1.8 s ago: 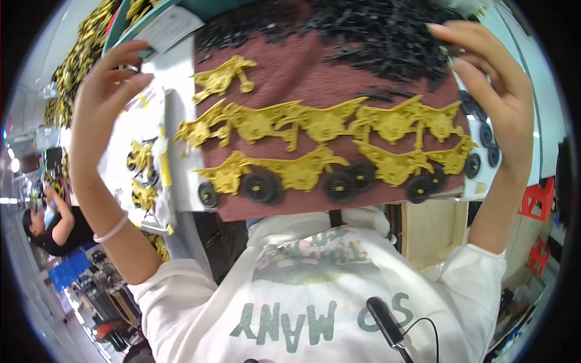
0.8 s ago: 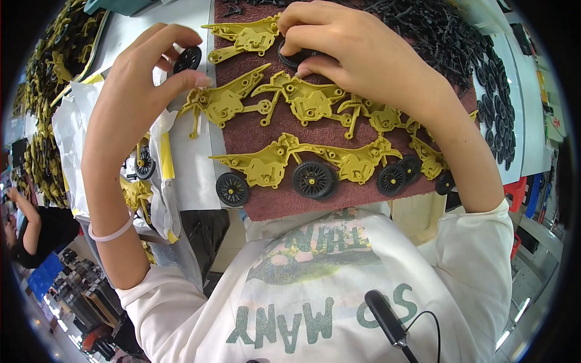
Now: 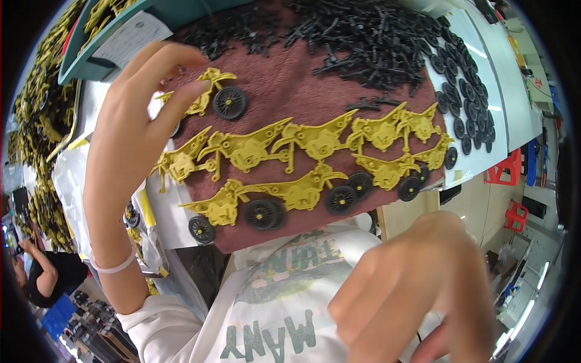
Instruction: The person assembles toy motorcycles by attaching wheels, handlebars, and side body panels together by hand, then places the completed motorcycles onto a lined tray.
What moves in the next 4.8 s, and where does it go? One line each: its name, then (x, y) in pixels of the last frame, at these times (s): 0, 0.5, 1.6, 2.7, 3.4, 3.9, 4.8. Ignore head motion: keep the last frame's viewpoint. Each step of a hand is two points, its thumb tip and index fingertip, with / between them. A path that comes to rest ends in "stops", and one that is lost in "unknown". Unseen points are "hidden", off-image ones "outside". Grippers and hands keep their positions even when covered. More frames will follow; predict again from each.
yellow motorcycle body with wheels: (221, 207) (221, 207) (221, 207) (221, 207) (221, 207) (221, 207) (198, 211)
black toy handlebar: hidden hidden (392, 75) (257, 187) (223, 214) (209, 206) (191, 194)
small black kickstand: hidden hidden hidden (197, 261) (214, 236) hidden hidden
left hand: (202, 85)/(197, 63) (285, 37)/(282, 20) (187, 102)/(189, 86) (200, 256)/(197, 250) (221, 228)/(215, 241) (225, 224)/(220, 234) (218, 225)/(211, 237)
right hand: (395, 330)/(374, 344) (455, 313)/(456, 330) (394, 60)/(382, 41) (241, 193)/(240, 185) (185, 233)/(184, 211) (162, 245)/(157, 213) (204, 198)/(198, 175)

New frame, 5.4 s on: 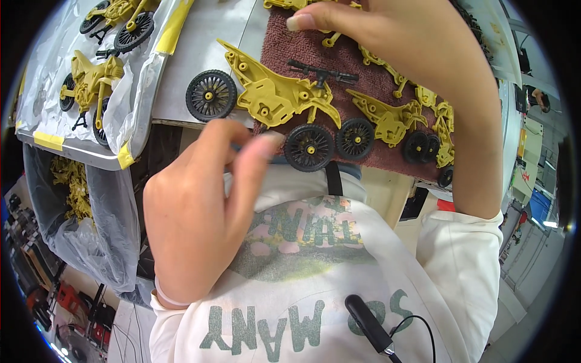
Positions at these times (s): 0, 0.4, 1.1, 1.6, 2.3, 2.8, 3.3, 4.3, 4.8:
yellow motorcycle body with wheels: (272, 96) (272, 97) (276, 85) hidden hidden hidden (283, 111) (294, 124) (325, 48)
yellow motorcycle side panel: (276, 1) (276, 1) (421, 10) (309, 60) (284, 93) (275, 90) (288, 96) (291, 101) (317, 71)
black toy handlebar: (322, 74) (313, 64) (308, 45) (308, 45) (308, 45) (308, 45) (310, 52) (431, 109) (440, 44)
small black kickstand: hidden (261, 125) (275, 127) (275, 127) (275, 127) (275, 127) (272, 136) hidden (347, 111)
left hand: (248, 141)/(235, 140) (237, 119)/(247, 70) (220, 87)/(228, 42) (242, 95)/(242, 25) (225, 117)/(247, 60) (227, 110)/(257, 61) (231, 118)/(263, 68) (247, 175)/(187, 45) (319, 89)/(231, 2)
right hand: (310, 7)/outside (307, 0)/outside (418, 18)/outside (366, 28)/outside (317, 109)/(305, 57) (318, 96)/(316, 63) (309, 107)/(340, 60) (321, 194)/(334, 57) (376, 119)/(361, 12)

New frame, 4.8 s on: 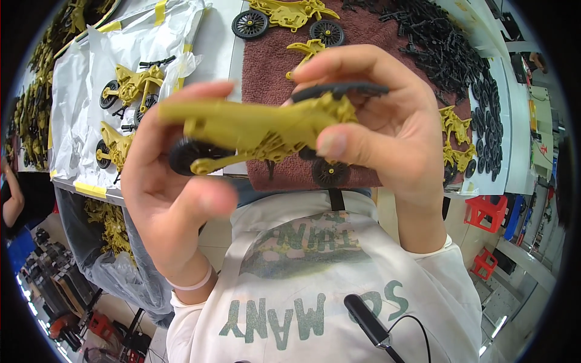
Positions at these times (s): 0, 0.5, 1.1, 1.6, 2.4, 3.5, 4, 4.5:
yellow motorcycle body with wheels: (268, 118) (317, 126) (254, 140) (138, 38) (146, 38) stops
yellow motorcycle body with wheels: (355, 145) (355, 145) (355, 145) (355, 145) (328, 145) (285, 135) stops
yellow motorcycle side panel: (268, 134) (322, 137) (244, 154) (139, 36) (154, 32) stops
black toy handlebar: (338, 90) hidden hidden (162, 24) hidden hidden hidden hidden
black toy handlebar: hidden hidden hidden hidden hidden (415, 57) (352, 110) (286, 118)
small black kickstand: (271, 169) (240, 151) hidden hidden hidden hidden hidden hidden
left hand: (229, 177)/(207, 89) (276, 159)/(245, 124) (233, 191)/(209, 118) (141, 31)/(118, 29) (167, 29)/(166, 12) (318, 2)/outside (278, 195)/(272, 197) (280, 188)/(266, 193)
right hand: (309, 161)/(294, 72) (293, 177)/(279, 103) (241, 229)/(236, 99) (363, 129)/(353, 49) (342, 158)/(342, 130) (412, 60)/(415, 50) (355, 119)/(358, 102) (315, 127)/(317, 117)

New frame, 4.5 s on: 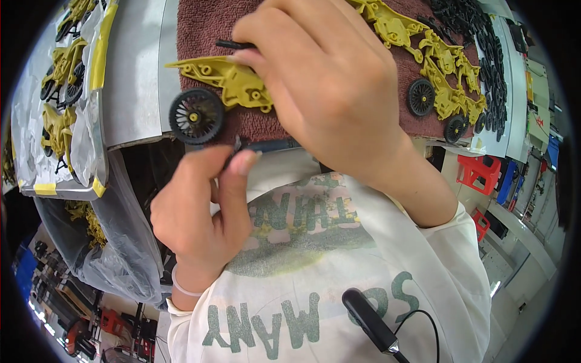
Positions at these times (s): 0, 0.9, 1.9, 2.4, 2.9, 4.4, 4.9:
yellow motorcycle body with wheels: (243, 85) (243, 85) (243, 85) (237, 77) (240, 73) hidden hidden
black toy handlebar: (241, 44) hidden (257, 16) (262, 27) (272, 24) stops
small black kickstand: (236, 148) (248, 111) (249, 113) (248, 107) (250, 117) stops
left hand: (244, 145)/(225, 154) (254, 116)/(240, 138) (254, 116)/(241, 147) (256, 115)/(245, 143) (254, 131)/(231, 137) (199, 105)/(205, 39) (213, 102)/(230, 40)
right hand: (286, 54)/(288, 39) outside (287, 35)/(281, 8) (277, 16)/outside outside (281, 67)/(260, 9) (302, 71)/(285, 35)

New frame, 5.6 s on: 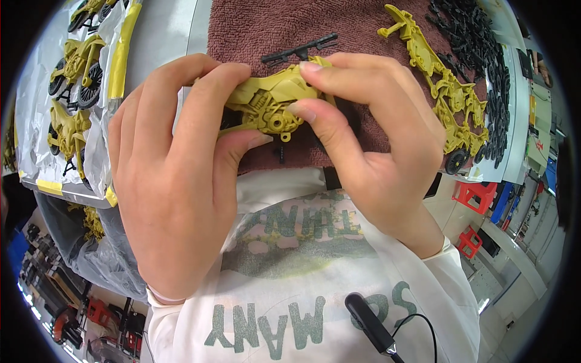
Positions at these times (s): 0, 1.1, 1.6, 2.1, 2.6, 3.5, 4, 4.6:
yellow motorcycle body with wheels: (272, 118) (261, 117) (276, 126) (281, 133) (281, 109) (325, 75) (341, 128) (321, 164)
yellow motorcycle side panel: (275, 103) (263, 140) (270, 149) (273, 150) (271, 130) (326, 86) (335, 103) (318, 143)
black toy handlebar: (300, 49) (324, 96) (355, 97) (369, 133) (366, 110) (384, 99) hidden hidden
small black kickstand: (281, 152) hidden hidden hidden hidden (256, 112) (276, 125) (244, 176)
left hand: (230, 129)/(235, 75) (256, 172)/(185, 97) (263, 234)/(185, 109) (270, 244)/(202, 109) (281, 193)/(215, 67) (264, 233)/(198, 30) (314, 201)/(254, 84) (286, 168)/(256, 131)
right hand: (313, 104)/(322, 76) (297, 182)/(316, 49) (336, 202)/(324, 63) (333, 201)/(346, 84) (345, 182)/(351, 54) (353, 151)/(350, 3) (341, 184)/(354, 64) (321, 199)/(328, 109)

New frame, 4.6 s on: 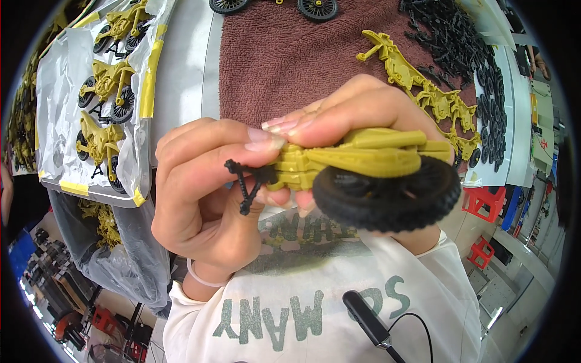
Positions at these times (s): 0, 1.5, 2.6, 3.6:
yellow motorcycle body with wheels: (313, 174) (299, 192) (281, 158) (76, 141)
yellow motorcycle side panel: (313, 158) (304, 176) (284, 143) (74, 139)
small black kickstand: (249, 181) (250, 207) (228, 160) hidden
left hand: (279, 174)/(256, 147) (297, 197)/(260, 163) (260, 164)/(237, 143) (64, 144)/(42, 140)
right hand: (303, 195)/(303, 129) (283, 206)/(294, 138) (349, 207)/(340, 109) (322, 113)/(324, 60)

